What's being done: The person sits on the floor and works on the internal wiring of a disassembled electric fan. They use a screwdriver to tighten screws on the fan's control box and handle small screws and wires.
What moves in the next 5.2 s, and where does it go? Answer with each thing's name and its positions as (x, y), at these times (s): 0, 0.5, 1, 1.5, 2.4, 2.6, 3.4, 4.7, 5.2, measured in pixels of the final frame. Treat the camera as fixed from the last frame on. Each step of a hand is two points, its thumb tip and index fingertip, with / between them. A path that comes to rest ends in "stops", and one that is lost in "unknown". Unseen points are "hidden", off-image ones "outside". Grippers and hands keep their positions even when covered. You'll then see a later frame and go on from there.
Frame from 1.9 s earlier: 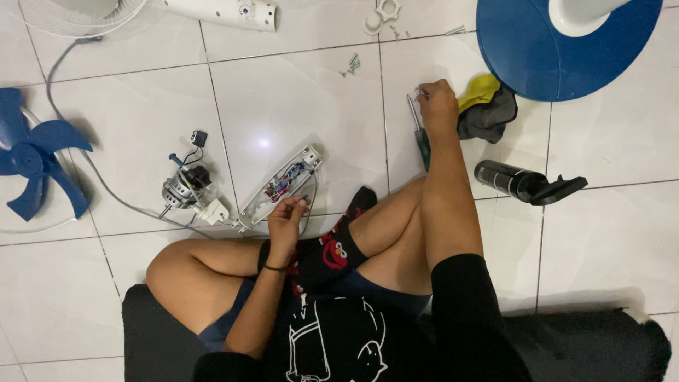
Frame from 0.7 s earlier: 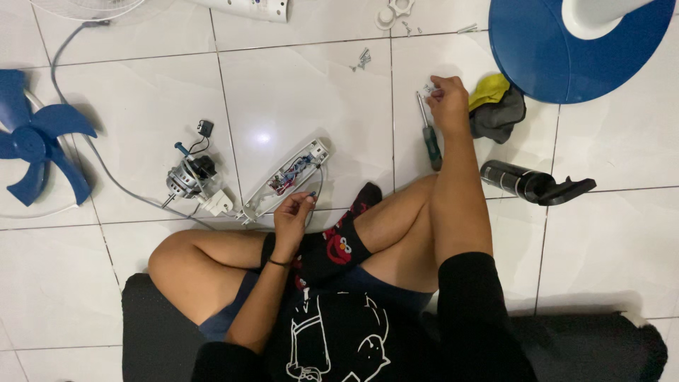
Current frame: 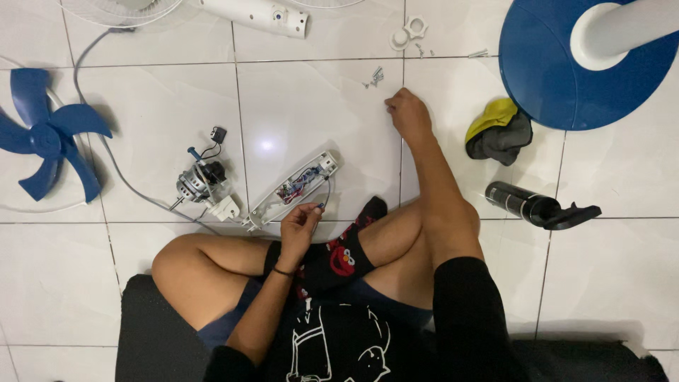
bunch of tiny silver screws: (387, 104) (375, 119) stops
right hand: (390, 109)/(387, 104) (418, 106)/(417, 93) (389, 119)/(386, 116) (388, 127)/(385, 117) (381, 130)/(379, 125) (379, 129)/(380, 126) (392, 125)/(390, 120) (381, 123)/(381, 115) (382, 120)/(384, 116)

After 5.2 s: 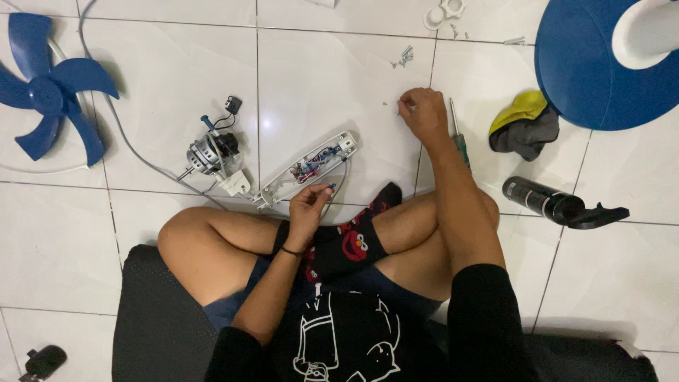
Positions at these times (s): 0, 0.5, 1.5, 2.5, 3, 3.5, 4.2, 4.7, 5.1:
green-handled screwdriver: (457, 136) (457, 136) (457, 136) (457, 136) (457, 136) (457, 136) (455, 138) (477, 130) (373, 217)
small blue cord clamp: (332, 187) (340, 191) (345, 199) (349, 201) (349, 197) (351, 195) (349, 181) (344, 181) (340, 178)
small silver screw: hidden (403, 163) (350, 200) (351, 201) (351, 198) (352, 195) (349, 180) (344, 181) (340, 178)
left hand: (329, 191)/(330, 187) (337, 197)/(336, 191) (342, 204)/(341, 202) (345, 206)/(347, 201) (345, 201)/(346, 197) (349, 201)/(349, 197) (346, 186)/(347, 182) (339, 185)/(342, 180) (338, 183)/(338, 179)
right hand: (402, 104)/(405, 100) (408, 162)/(406, 153) (353, 202)/(357, 198) (354, 202)/(355, 196) (354, 199)/(353, 192) (356, 195)/(355, 189) (447, 152)/(460, 139) (473, 149)/(484, 145) (375, 239)/(377, 219)

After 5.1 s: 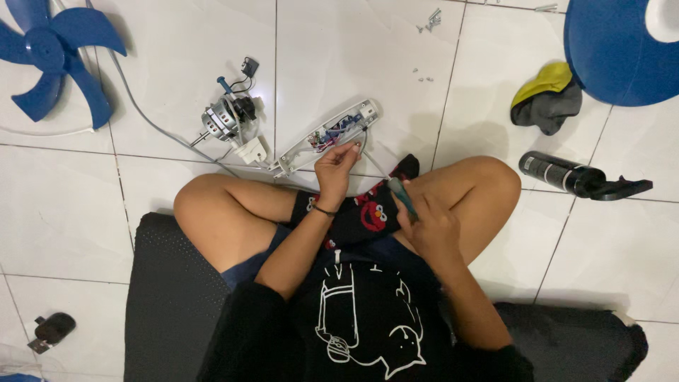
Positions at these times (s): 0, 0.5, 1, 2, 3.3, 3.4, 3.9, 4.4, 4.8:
green-handled screwdriver: (395, 184) (388, 180) (392, 177) (379, 153) (383, 151) (386, 155) (381, 150) stops
small blue cord clamp: (358, 144) (361, 145) (363, 144) (360, 125) stops
small silver screw: (358, 144) (361, 145) (364, 144) (363, 128) hidden hidden hidden hidden hidden
left hand: (355, 149)/(355, 145) (358, 151)/(358, 146) (362, 152)/(362, 144) (358, 135)/(358, 129) (358, 133)/(358, 126) (359, 135)/(360, 128) (355, 130)/(349, 133) (359, 130)/(354, 132) (366, 141)/(357, 143)
right hand: (401, 204)/(404, 182) (395, 200)/(398, 180) (398, 200)/(402, 178) (383, 174)/(390, 153) (386, 170)/(394, 153) (390, 173)/(398, 157) (384, 167)/(393, 150) stops

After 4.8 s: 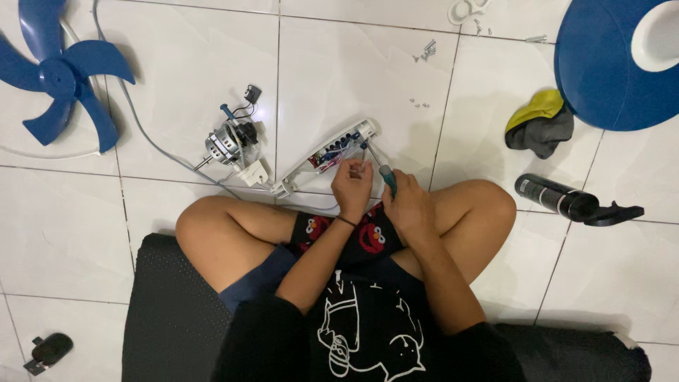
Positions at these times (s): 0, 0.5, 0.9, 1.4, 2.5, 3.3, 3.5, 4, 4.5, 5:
left hand: (369, 161)/(361, 163) (362, 147)/(347, 119) stops

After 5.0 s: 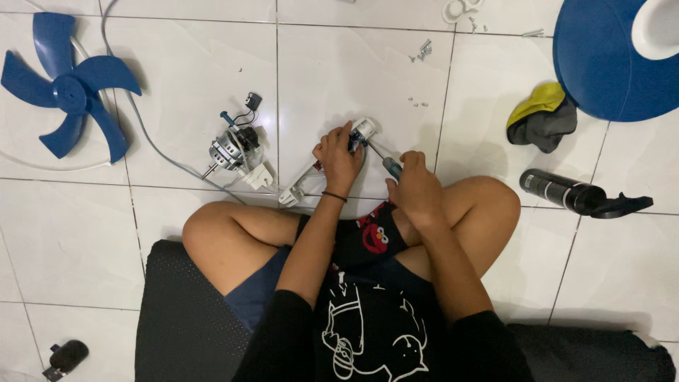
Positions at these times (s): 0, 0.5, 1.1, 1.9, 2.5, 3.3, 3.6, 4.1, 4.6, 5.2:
green-handled screwdriver: (388, 162) (385, 161) (403, 164) (421, 169) stops
left hand: (360, 149)/(350, 122) (360, 149)/(350, 123) (354, 166)/(337, 123) (342, 184)/(336, 151) (342, 184)/(334, 149) (345, 181)/(334, 147) (345, 182)/(335, 147) (364, 168)/(346, 137) (370, 159)/(356, 135) (370, 157)/(357, 136)
right hand: (388, 178)/(404, 162) (384, 175)/(397, 166) (408, 176)/(419, 162) (398, 164)/(398, 154) (375, 165)/(379, 152) stops

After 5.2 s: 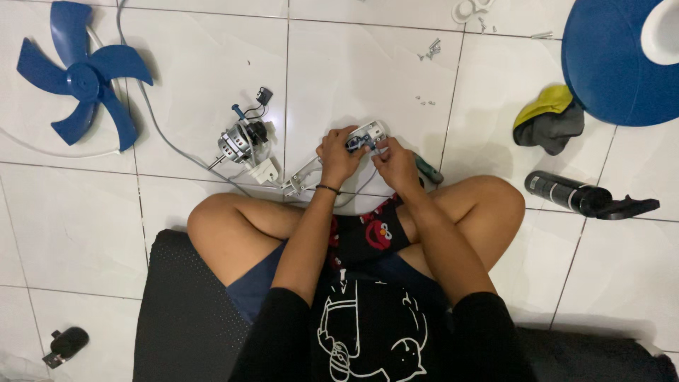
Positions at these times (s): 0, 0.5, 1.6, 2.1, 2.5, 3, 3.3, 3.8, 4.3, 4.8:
left hand: (369, 151)/(357, 129) (368, 151)/(357, 130) (336, 179)/(327, 144) (335, 176)/(329, 144) (334, 177)/(332, 149) (363, 154)/(351, 137) (359, 151)/(362, 140) (358, 151)/(365, 137) (364, 149)/(362, 141) (363, 147)/(363, 140)
right hand: (374, 159)/(380, 147) (378, 160)/(379, 149) (367, 155)/(365, 147) (365, 157)/(363, 153) (369, 160)/(359, 155) (381, 150)/(384, 145) (372, 151)/(378, 145) stops

